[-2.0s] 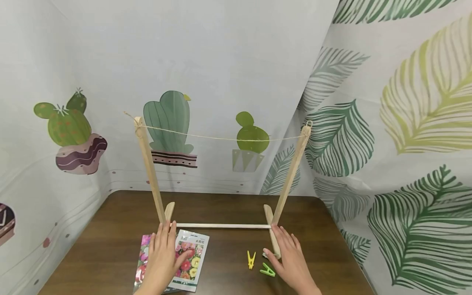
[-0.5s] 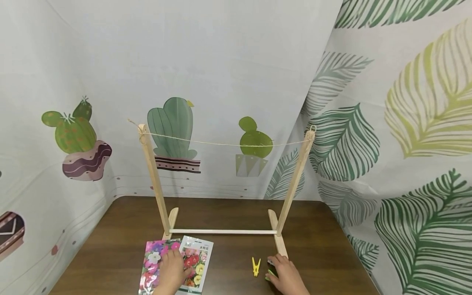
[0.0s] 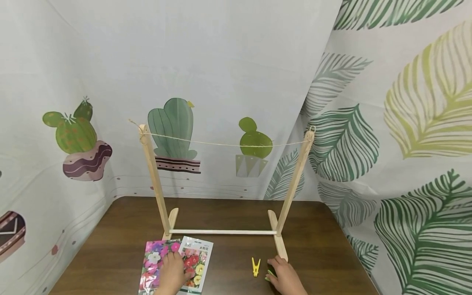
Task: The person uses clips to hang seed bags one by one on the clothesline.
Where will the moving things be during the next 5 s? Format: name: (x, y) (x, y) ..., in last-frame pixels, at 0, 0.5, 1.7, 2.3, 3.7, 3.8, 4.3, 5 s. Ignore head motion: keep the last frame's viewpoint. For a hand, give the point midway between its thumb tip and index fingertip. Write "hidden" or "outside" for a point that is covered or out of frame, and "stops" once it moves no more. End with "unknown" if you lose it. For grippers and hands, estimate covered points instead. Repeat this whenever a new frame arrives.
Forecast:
white seed packet with multicolored flowers: (194, 265) (195, 265) (193, 263) (191, 261) (181, 253) (180, 252) (180, 244) (177, 225)
green clothespin: (268, 276) (270, 275) (270, 274) (270, 271) (268, 264) (268, 265) (268, 258) (259, 233)
left hand: (187, 270) (185, 272) (184, 270) (180, 264) (166, 248) (164, 248) (163, 240) (159, 222)
right hand: (267, 272) (266, 278) (267, 278) (269, 273) (268, 270) (267, 270) (268, 264) (257, 237)

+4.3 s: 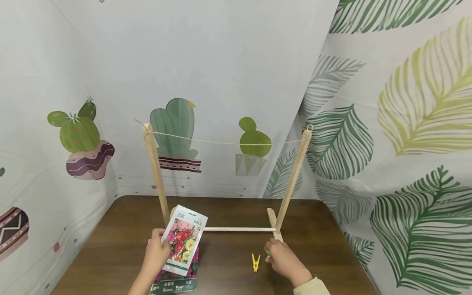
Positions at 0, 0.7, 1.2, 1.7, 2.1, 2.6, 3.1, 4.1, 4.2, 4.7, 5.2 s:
white seed packet with multicolored flowers: (182, 239) (180, 221) (178, 209) (177, 201) (177, 195) (175, 192) (174, 186) (174, 176) (174, 175) (175, 174) (175, 172)
green clothespin: (268, 252) (260, 227) (254, 207) (249, 197) (246, 192) (241, 186) (236, 175) (216, 151) (213, 149) (199, 133) (188, 130)
left hand: (166, 236) (162, 218) (159, 208) (156, 200) (156, 195) (154, 191) (152, 186) (151, 178) (152, 177) (152, 175) (154, 172)
right hand: (267, 259) (257, 233) (251, 210) (245, 199) (242, 195) (236, 188) (232, 178) (215, 153) (213, 150) (199, 135) (189, 129)

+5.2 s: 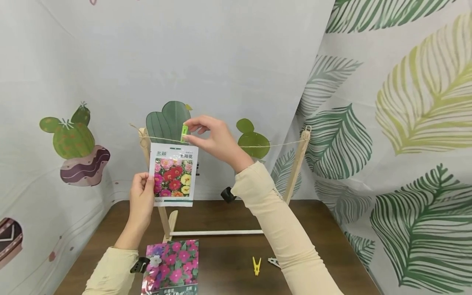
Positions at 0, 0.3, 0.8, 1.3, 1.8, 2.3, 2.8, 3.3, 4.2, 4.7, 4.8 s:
green clothespin: (184, 133) (178, 134) (174, 134) (173, 135) (172, 139) (173, 141) stops
right hand: (185, 132) (178, 133) (173, 131) (173, 132) (172, 135) (172, 136) (172, 137) (172, 139) (182, 132) (191, 138) (193, 140)

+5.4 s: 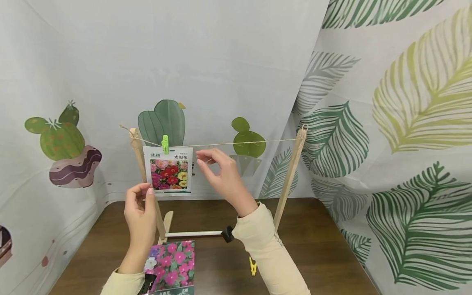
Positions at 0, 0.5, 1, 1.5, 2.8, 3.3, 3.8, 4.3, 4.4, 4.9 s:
left hand: (150, 188) (154, 197) (157, 207) (158, 217) (162, 245) (162, 254) (163, 260) (166, 267) stops
right hand: (197, 159) (209, 170) (222, 181) (234, 188) (256, 213) (257, 228) (254, 242) (254, 252) (254, 253) (251, 256)

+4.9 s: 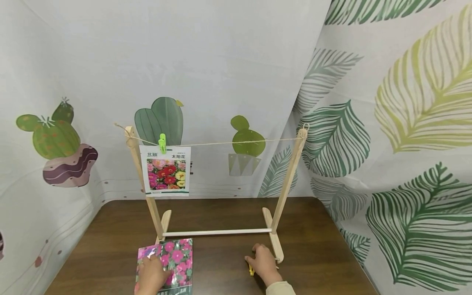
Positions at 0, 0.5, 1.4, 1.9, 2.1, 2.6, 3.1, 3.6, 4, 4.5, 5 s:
dark green seed packet with pink flowers: (169, 266) (170, 267) (170, 268) (171, 266) (172, 265) (172, 265) (173, 263) (178, 258) (181, 253) (184, 248) (186, 243)
yellow clothespin: (251, 270) (251, 271) hidden hidden (251, 256) (251, 252) (250, 247) (251, 241) (251, 234) (249, 229) (249, 225)
left hand: (164, 269) (164, 269) (162, 269) (162, 266) (162, 264) (162, 259) (163, 254) (165, 249) (168, 244) (170, 238) (171, 234)
right hand: (250, 256) (249, 258) (250, 263) (249, 261) (249, 259) (249, 255) (249, 248) (248, 242) (247, 234) (246, 228) (245, 225)

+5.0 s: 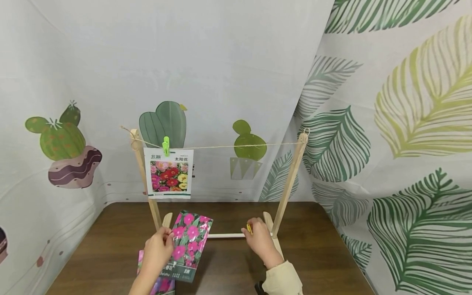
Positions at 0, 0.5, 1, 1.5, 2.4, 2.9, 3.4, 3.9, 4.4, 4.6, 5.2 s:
dark green seed packet with pink flowers: (187, 245) (191, 239) (195, 233) (198, 226) (200, 217) (203, 209) (206, 202) (208, 195) (212, 187) (212, 185) (212, 181)
yellow clothespin: (249, 228) (249, 221) (249, 214) (251, 207) (251, 198) (250, 192) (251, 185) (252, 177) (253, 165) (253, 161) (247, 151)
left hand: (172, 236) (176, 229) (178, 223) (181, 218) (183, 209) (185, 203) (188, 196) (189, 189) (194, 182) (194, 180) (194, 176)
right hand: (246, 228) (246, 222) (246, 214) (247, 207) (247, 198) (247, 192) (248, 186) (248, 178) (252, 166) (252, 162) (245, 151)

